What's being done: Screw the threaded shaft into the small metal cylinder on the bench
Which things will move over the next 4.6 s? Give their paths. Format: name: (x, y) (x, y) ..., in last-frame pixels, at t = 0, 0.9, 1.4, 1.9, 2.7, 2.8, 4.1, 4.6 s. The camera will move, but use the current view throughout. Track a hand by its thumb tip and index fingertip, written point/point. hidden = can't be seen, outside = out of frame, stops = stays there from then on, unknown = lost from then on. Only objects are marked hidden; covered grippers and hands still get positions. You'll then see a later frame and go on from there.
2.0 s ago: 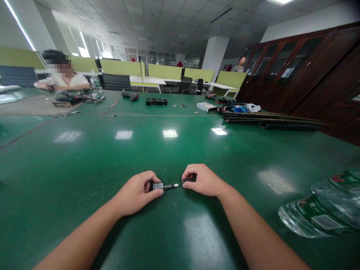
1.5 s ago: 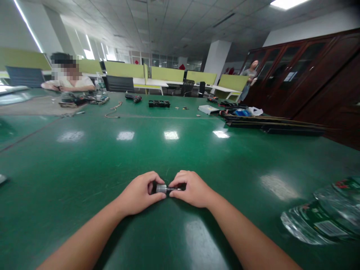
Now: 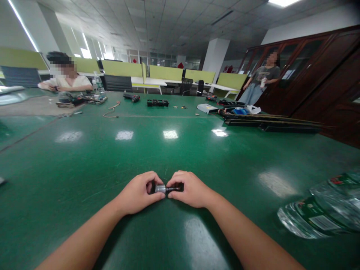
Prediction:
black coiled spring-like threaded piece: (174, 188) (175, 189) (182, 187) (188, 184) (174, 189) stops
right hand: (170, 195)/(167, 190) (173, 194)/(171, 191) (179, 193)/(176, 191) (185, 191)/(183, 187) (171, 194)/(167, 190) (171, 194)/(167, 190) (173, 196)/(170, 192) (173, 195)/(171, 192)

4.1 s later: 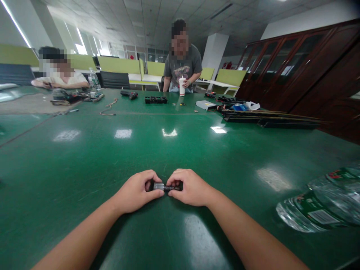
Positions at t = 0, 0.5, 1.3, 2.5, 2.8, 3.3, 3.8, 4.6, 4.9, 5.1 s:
black coiled spring-like threaded piece: (173, 187) (174, 187) (179, 183) (173, 185) (173, 185) (173, 185) (173, 185) (177, 184) (180, 183) (189, 178)
right hand: (171, 194)/(168, 190) (171, 193)/(169, 189) (175, 189)/(173, 186) (167, 190)/(164, 187) (167, 191)/(164, 186) (169, 191)/(165, 187) (171, 190)/(167, 188) (173, 191)/(170, 188) (176, 189)/(174, 186) (184, 184)/(182, 181)

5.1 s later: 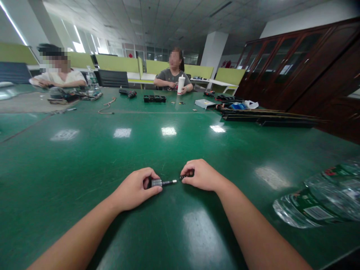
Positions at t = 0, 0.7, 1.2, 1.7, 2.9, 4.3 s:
black coiled spring-like threaded piece: (187, 175) (170, 182) (171, 181) (171, 183) (175, 183) (170, 182)
right hand: (183, 181)/(180, 179) (166, 188)/(163, 184) (168, 187)/(163, 182) (166, 188)/(163, 184) (172, 189)/(169, 186) (167, 188)/(164, 183)

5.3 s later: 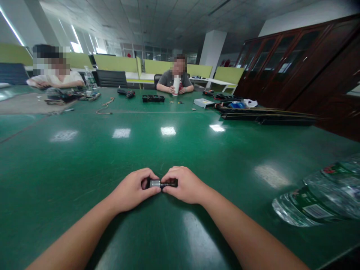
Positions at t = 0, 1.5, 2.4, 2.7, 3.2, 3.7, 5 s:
black coiled spring-like threaded piece: (169, 184) (183, 176) (169, 183) (169, 184) (170, 184) (170, 184) (173, 184)
right hand: (164, 190)/(161, 186) (179, 182)/(177, 178) (165, 189)/(162, 184) (164, 189)/(162, 185) (164, 190)/(161, 185) (167, 191)/(163, 186) (169, 190)/(166, 186)

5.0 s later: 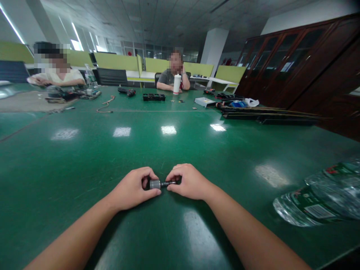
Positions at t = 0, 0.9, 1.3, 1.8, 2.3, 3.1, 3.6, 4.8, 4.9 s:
black coiled spring-like threaded piece: (173, 182) (181, 178) (170, 181) (170, 181) (171, 182) (174, 181) (180, 178) (170, 182) (170, 182)
right hand: (169, 188)/(166, 184) (173, 185)/(171, 182) (165, 186)/(163, 183) (165, 186)/(162, 183) (165, 189)/(162, 184) (171, 187)/(167, 184) (176, 184)/(172, 181) (165, 186)/(162, 183) (165, 186)/(162, 183)

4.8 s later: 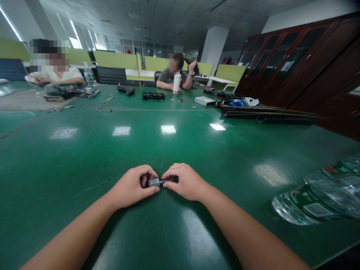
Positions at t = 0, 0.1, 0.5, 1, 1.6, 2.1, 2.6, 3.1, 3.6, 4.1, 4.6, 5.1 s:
black coiled spring-like threaded piece: (169, 181) (169, 181) (169, 181) (169, 182) (174, 180) (185, 173) (169, 181) (169, 181) (169, 182) (171, 181) stops
right hand: (164, 185)/(161, 182) (164, 185)/(161, 182) (164, 186)/(161, 183) (165, 187)/(161, 183) (169, 187)/(168, 183) (181, 179)/(179, 176) (165, 187)/(161, 181) (164, 186)/(161, 183) (164, 186)/(161, 183) (166, 186)/(162, 183) (167, 187)/(164, 183) (168, 186)/(165, 183)

